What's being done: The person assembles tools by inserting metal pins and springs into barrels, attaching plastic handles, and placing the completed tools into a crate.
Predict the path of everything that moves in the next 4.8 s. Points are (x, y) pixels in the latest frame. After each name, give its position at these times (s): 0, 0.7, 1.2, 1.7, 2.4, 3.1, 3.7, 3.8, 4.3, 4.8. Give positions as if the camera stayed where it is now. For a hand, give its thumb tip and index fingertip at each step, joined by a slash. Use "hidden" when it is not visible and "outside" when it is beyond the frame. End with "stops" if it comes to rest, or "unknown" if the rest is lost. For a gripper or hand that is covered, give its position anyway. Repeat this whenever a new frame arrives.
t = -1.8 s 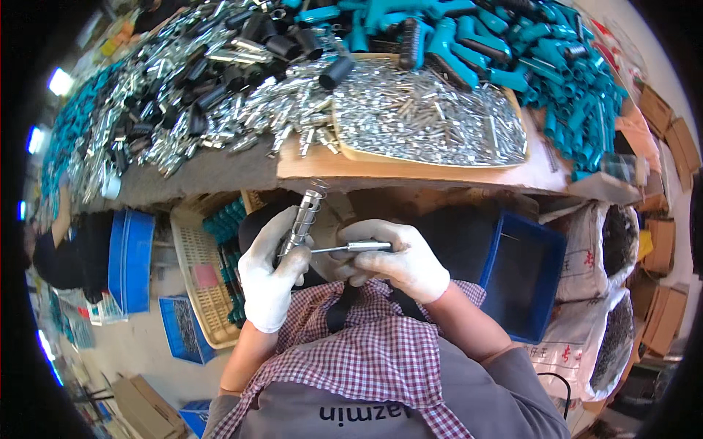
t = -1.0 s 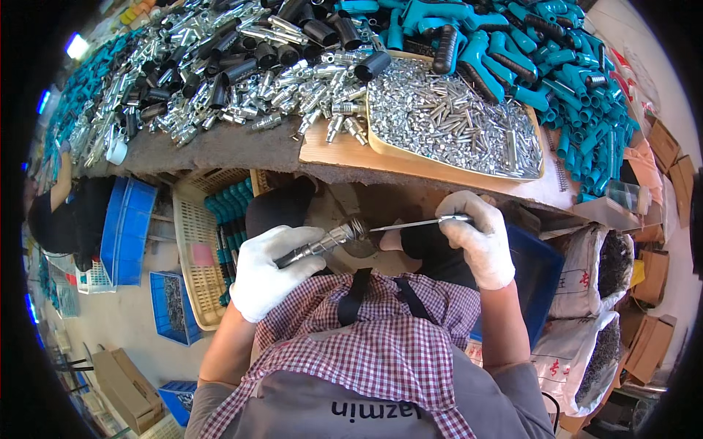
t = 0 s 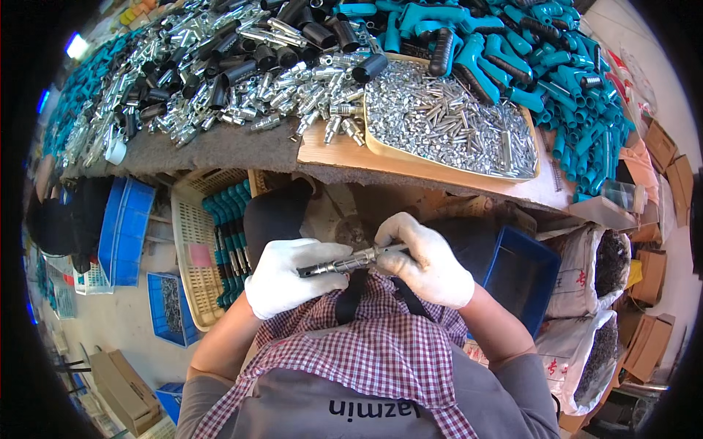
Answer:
slotted steel barrel: (338, 264) (345, 261) (317, 240) (296, 231) (309, 215) (358, 232) (329, 253) (331, 255) (323, 284) (323, 291)
teal slotted plastic sleeve: hidden hidden hidden hidden hidden (575, 115) (415, 225) (408, 233) (366, 277) (367, 281)
left hand: (342, 286)/(344, 255) (347, 277)/(347, 249) (319, 257)/(315, 233) (296, 250)/(292, 228) (304, 227)/(306, 208) (357, 254)/(353, 225) (336, 272)/(337, 241) (341, 271)/(342, 239) (346, 304)/(348, 260) (358, 313)/(365, 269)
right hand: (380, 261)/(385, 245) (383, 233)/(348, 231) (390, 48)/(385, 46) (373, 31)/(372, 33) (530, 51)/(530, 47) (585, 118)/(582, 119) (430, 227)/(421, 208) (422, 237)/(412, 216) (387, 283)/(378, 265) (383, 287)/(368, 254)

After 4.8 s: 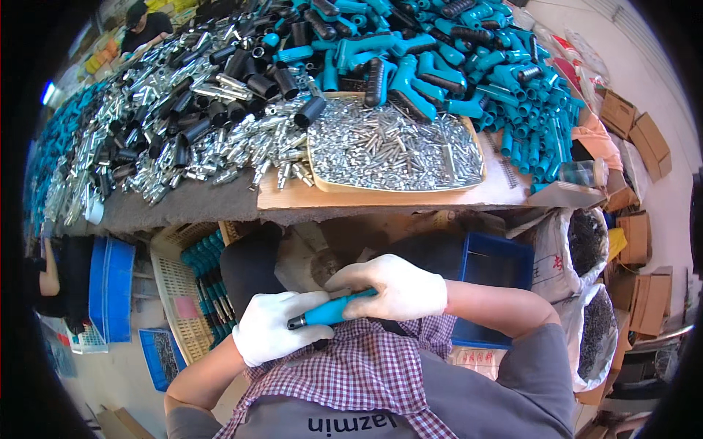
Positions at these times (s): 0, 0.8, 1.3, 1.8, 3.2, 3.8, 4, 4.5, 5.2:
teal slotted plastic sleeve: (335, 308) (345, 289) (326, 280) (314, 293) (318, 298) (336, 314) (330, 317) (328, 308) (344, 292)
small steel pin: hidden hidden hidden (322, 286) (333, 279) (252, 274) hidden hidden hidden
left hand: (332, 338)/(331, 298) (343, 314)/(339, 278) (320, 306)/(317, 272) (313, 314)/(310, 289) (307, 318)/(306, 299) (326, 333)/(323, 319) (323, 328)/(321, 311) (320, 324)/(321, 309) (339, 314)/(333, 292)
right hand: (349, 311)/(333, 284) (414, 167)/(423, 166) (395, 199)/(396, 194) (334, 277)/(328, 270) (349, 276)/(341, 272) (251, 273)/(251, 268) (174, 407)/(149, 389) (361, 167)/(352, 165) (404, 147)/(411, 146)

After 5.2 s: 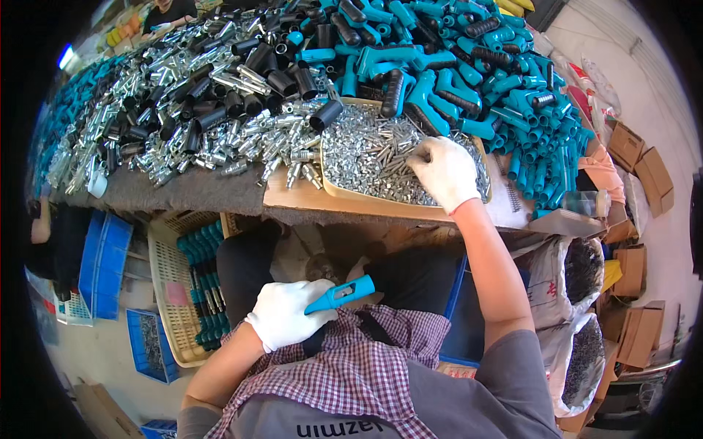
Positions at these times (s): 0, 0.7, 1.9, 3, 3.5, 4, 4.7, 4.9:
teal slotted plastic sleeve: (341, 295) (317, 287) (318, 293) (316, 256) (312, 255) (310, 267) stops
small steel pin: (410, 159) (334, 280) hidden hidden hidden hidden hidden hidden
small steel stud: hidden hidden hidden (352, 164) (336, 187) (330, 219) (322, 264) (323, 258)
left hand: (333, 317)/(329, 294) (312, 305)/(312, 285) (311, 312)/(319, 284) (302, 286)/(302, 244) (295, 282)/(295, 232) (300, 282)/(310, 223) (301, 281)/(304, 225) (312, 280)/(308, 237)
right hand: (414, 159)/(422, 159) (356, 284)/(353, 275) (321, 297)/(336, 288) (354, 164)/(360, 157) (340, 186)/(339, 181) (311, 246)/(316, 240) (327, 275)/(317, 249) (332, 262)/(322, 243)

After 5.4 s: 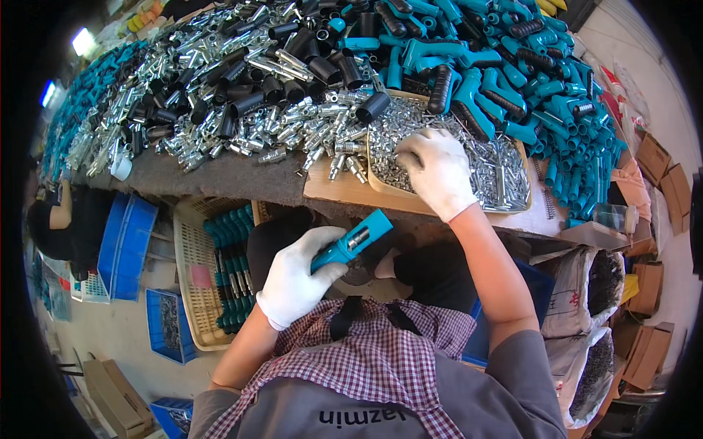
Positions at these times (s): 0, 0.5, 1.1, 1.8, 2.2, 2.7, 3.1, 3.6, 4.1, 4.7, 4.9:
slotted steel barrel: hidden (321, 281) (282, 271) (243, 259) (245, 260) hidden hidden hidden hidden hidden hidden
teal slotted plastic sleeve: (353, 241) (345, 209) (333, 211) (234, 197) (237, 202) (355, 230) (411, 249) (397, 244) (367, 237) (336, 238) (320, 259)
small steel stud: (400, 155) (349, 230) (339, 227) hidden hidden hidden hidden hidden hidden hidden hidden
black plastic collar tube: (248, 102) (248, 102) (248, 102) (242, 109) (247, 135) (372, 217) (413, 250) (403, 243) (371, 235) (339, 235) (345, 245)
long dark coil spring: hidden hidden hidden hidden hidden (559, 164) (548, 200) (518, 202) (425, 209) (373, 199) (383, 215)
teal and black pistol-grip handle: (472, 104) (472, 104) (472, 104) (472, 104) (472, 104) (472, 104) (472, 104) (472, 104) (472, 104) (493, 113) (441, 240)
left hand: (338, 271)/(339, 234) (335, 242)/(334, 211) (324, 249)/(319, 215) (218, 216)/(241, 194) (225, 213)/(244, 201) (372, 247)/(361, 205) (413, 272)/(402, 236) (410, 270)/(391, 228) (373, 273)/(361, 218) (344, 271)/(330, 223) (348, 280)/(334, 231)
right hand: (404, 157)/(405, 154) (354, 237)/(357, 230) (342, 235)/(347, 230) (255, 125)/(252, 113) (246, 125)/(247, 103) (394, 233)/(400, 188) (545, 209)/(553, 208) (502, 213)/(498, 199) (421, 180)/(421, 168) (502, 129)/(500, 104) (458, 231)/(433, 209)

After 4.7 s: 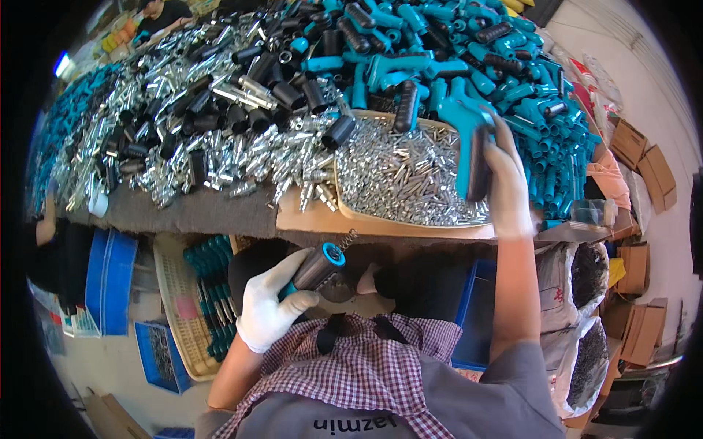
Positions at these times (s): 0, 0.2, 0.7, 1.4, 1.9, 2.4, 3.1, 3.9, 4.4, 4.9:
teal slotted plastic sleeve: (315, 270) (301, 292) (281, 309) (284, 338) (286, 323) (288, 306) (285, 308) hidden hidden (316, 294)
black plastic collar tube: (317, 268) (326, 276) (314, 296) (325, 327) (329, 313) (323, 305) (313, 297) (289, 281) (282, 290) hidden
long dark coil spring: (347, 240) (358, 254) (350, 282) hidden hidden hidden hidden hidden hidden hidden
teal and black pistol-grip handle: (468, 130) (420, 264) (417, 286) (373, 319) (390, 311) (370, 305) (384, 271) (334, 258) (340, 265) (381, 338)
left hand: (325, 306)/(308, 253) (330, 313)/(313, 260) (306, 323)/(299, 274) (316, 340)/(324, 321) (309, 334)/(319, 296) (311, 323)/(321, 281) (297, 326)/(303, 297) (298, 306)/(299, 286) (301, 309)/(298, 285) (295, 254)/(294, 236)
right hand: (478, 146)/(475, 119) (436, 256)/(411, 233) (425, 273)/(394, 266) (384, 326)/(358, 318) (377, 322)/(360, 305) (377, 311)/(352, 288) (419, 249)/(385, 236) (393, 307)/(365, 274) (391, 320)/(364, 294) (330, 311)/(316, 292)

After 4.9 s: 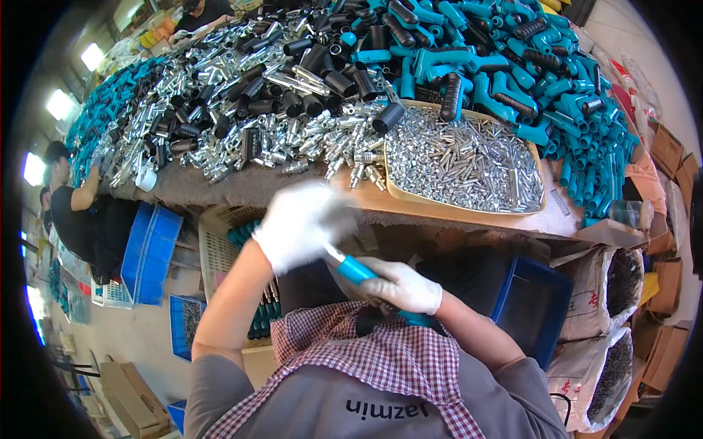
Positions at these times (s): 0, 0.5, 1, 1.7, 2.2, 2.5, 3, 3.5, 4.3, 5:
slotted steel barrel: (334, 254) (356, 239) (352, 250) (370, 271) (365, 273) (370, 272) (460, 249) hidden hidden hidden
teal slotted plastic sleeve: (356, 271) (377, 260) (380, 265) (396, 276) (393, 279) (397, 277) (423, 266) hidden hidden hidden
black plastic collar tube: hidden hidden hidden hidden hidden hidden (382, 281) (365, 301) hidden hidden
teal and black pistol-grip handle: (415, 318) (421, 313) (466, 272) (460, 275) (468, 273) (470, 270) (340, 295) hidden hidden hidden
stepped steel nozzle tip: (294, 168) (294, 171) (324, 235) (346, 252) (336, 265) (337, 260) (479, 232) hidden hidden hidden
left hand: (338, 231)/(338, 214) (296, 173)/(295, 160) (323, 232)/(328, 233) (350, 271)/(357, 253) (336, 271)/(341, 267) (339, 273)/(345, 257) (342, 318)/(354, 271) (349, 304)/(350, 279) (380, 289)/(373, 279) (381, 287)/(375, 280)
right hand: (368, 288)/(356, 271) (373, 269)/(361, 255) (370, 274)/(369, 244) (376, 286)/(373, 274) (376, 289)/(380, 275) (377, 287)/(380, 273) (485, 222)/(467, 235) (351, 279)/(350, 275) (373, 268)/(371, 260) (371, 255)/(370, 253)

